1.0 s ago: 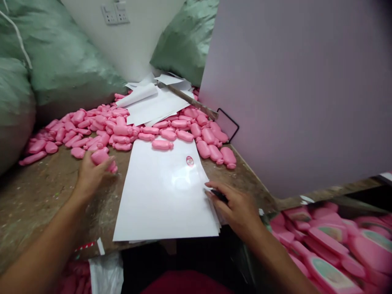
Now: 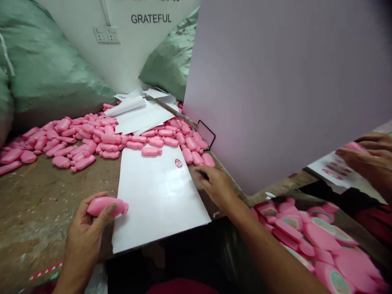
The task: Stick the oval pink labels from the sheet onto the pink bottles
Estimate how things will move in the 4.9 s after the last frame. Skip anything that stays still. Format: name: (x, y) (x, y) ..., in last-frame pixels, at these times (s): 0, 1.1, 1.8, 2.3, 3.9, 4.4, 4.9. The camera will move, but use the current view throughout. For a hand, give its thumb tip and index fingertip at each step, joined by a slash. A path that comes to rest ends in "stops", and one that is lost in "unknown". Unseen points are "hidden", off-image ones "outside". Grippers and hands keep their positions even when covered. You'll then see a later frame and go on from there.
small pink bottle: (106, 207) (114, 192) (115, 191) (139, 186) (176, 178) (145, 234) (144, 227)
oval pink label: (178, 163) (178, 163) (178, 163) (178, 163) (190, 153) (170, 207) (159, 231)
thin black hand tool: (204, 175) (195, 179) (194, 185) hidden hidden (186, 198) (171, 214)
left hand: (117, 201)/(108, 195) (127, 187)/(124, 181) (127, 189)/(123, 184) (149, 188)/(146, 182) (182, 184)/(183, 180) (157, 233)/(162, 217) (142, 209)/(150, 201)
right hand: (195, 175)/(190, 174) (192, 177)/(188, 179) (187, 185)/(185, 179) (196, 172)/(193, 171) (199, 157)/(192, 154) (170, 202)/(175, 201) (157, 218)/(162, 224)

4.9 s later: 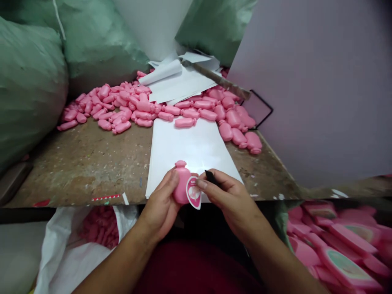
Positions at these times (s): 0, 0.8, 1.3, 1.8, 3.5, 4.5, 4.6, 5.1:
small pink bottle: (182, 184) (181, 185) (182, 183) (182, 182) (130, 183) (169, 175) (170, 176) (172, 178)
oval pink label: (194, 192) (186, 191) (186, 189) (187, 189) (129, 185) (171, 176) (172, 176) (174, 179)
thin black hand tool: (211, 178) (203, 177) (203, 176) (203, 177) hidden (177, 189) (178, 191) (180, 194)
left hand: (179, 169)/(184, 165) (168, 168)/(185, 167) (172, 169)/(184, 165) (180, 174)/(184, 165) (128, 174)/(135, 161) (162, 162)/(172, 156) (163, 163)/(174, 159) (167, 165)/(177, 163)
right hand: (196, 178)/(199, 186) (187, 180)/(191, 187) (186, 177)/(192, 186) (186, 178)/(192, 186) (208, 160)/(204, 159) (181, 189)/(176, 187) (180, 191)/(175, 189) (181, 195)/(177, 193)

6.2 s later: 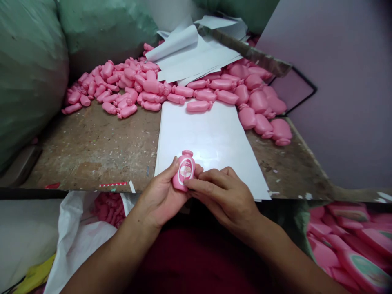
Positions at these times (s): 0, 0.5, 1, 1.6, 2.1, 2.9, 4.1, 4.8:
thin black hand tool: (202, 187) (211, 185) (199, 202) (225, 185) (210, 188) (229, 187) (212, 166) (210, 174)
left hand: (179, 157)/(191, 157) (177, 157)/(188, 157) (180, 160)/(190, 160) (182, 160)/(193, 159) (183, 160)/(193, 157) (179, 158)/(188, 150) (179, 156)/(182, 149) (175, 158)/(181, 146)
right hand: (196, 188)/(184, 183) (199, 186)/(188, 180) (204, 183)/(190, 187) (201, 181)/(195, 180) (201, 184)/(193, 186) (203, 187)/(195, 189) (187, 169)/(200, 178) (188, 172)/(197, 180)

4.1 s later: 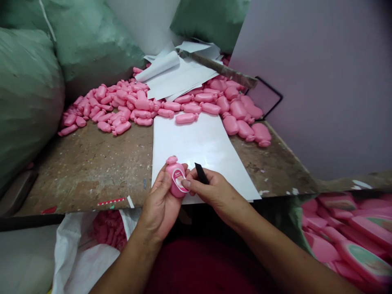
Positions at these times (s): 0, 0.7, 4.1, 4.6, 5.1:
small pink bottle: (176, 178) (176, 179) (188, 179) (176, 183) (179, 185)
oval pink label: (179, 180) (178, 181) (217, 185) (194, 182) (198, 186)
thin black hand tool: (202, 174) (200, 182) (241, 178) (216, 181) (222, 173)
left hand: (171, 168)/(174, 160) (169, 170)/(174, 158) (182, 167)/(180, 160) (195, 186)/(180, 169) (199, 189)/(185, 172)
right hand: (179, 179)/(193, 186) (181, 181)/(190, 188) (212, 182)/(214, 185) (195, 182)/(194, 183) (201, 176)/(204, 181)

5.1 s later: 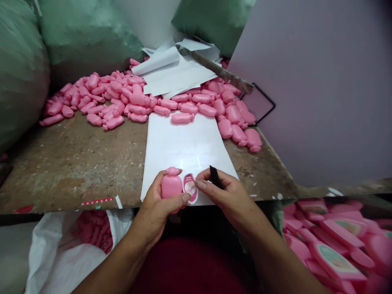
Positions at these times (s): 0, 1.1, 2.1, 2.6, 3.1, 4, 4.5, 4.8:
oval pink label: (190, 189) (204, 187) (181, 194) (180, 196) (182, 196) (180, 195) stops
thin black hand tool: (216, 177) (225, 172) (200, 180) (199, 180) (199, 181) (198, 181) (197, 180) (196, 186)
left hand: (191, 192)/(178, 173) (181, 178)/(176, 169) (161, 169)/(178, 168) (166, 171)/(179, 169) (182, 179)/(179, 169) (171, 173)/(180, 169) stops
right hand: (194, 179)/(197, 184) (201, 175)/(206, 186) (180, 179)/(185, 191) (179, 180)/(185, 191) (180, 180)/(185, 190) (179, 180)/(183, 190) (180, 180)/(183, 189) (180, 182)/(186, 194)

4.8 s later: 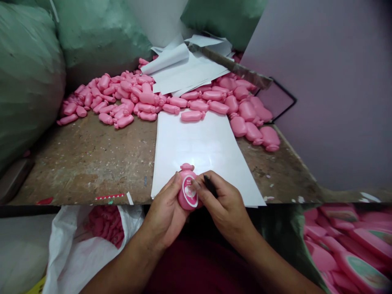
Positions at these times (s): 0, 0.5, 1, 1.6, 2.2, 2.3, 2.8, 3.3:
small pink bottle: (188, 188) (188, 187) (186, 185) (183, 181) (186, 184) (187, 184) stops
oval pink label: (190, 191) (193, 190) (190, 186) (186, 183) (190, 190) (191, 190) stops
thin black hand tool: (209, 185) (211, 182) (208, 184) (209, 190) (220, 184) (219, 183) (215, 194) (216, 185)
left hand: (181, 172)/(189, 168) (185, 176)/(191, 168) (188, 177)/(188, 166) (186, 176)/(184, 163) (201, 195)/(188, 166) (200, 193)/(189, 166) (206, 199)/(197, 171) (204, 200)/(197, 173)
right hand: (192, 181)/(198, 193) (191, 183)/(203, 192) (187, 189)/(199, 191) (188, 194)/(198, 164) (199, 184)/(198, 184) (197, 185)/(197, 185) (199, 190)/(196, 194) (194, 184)/(200, 190)

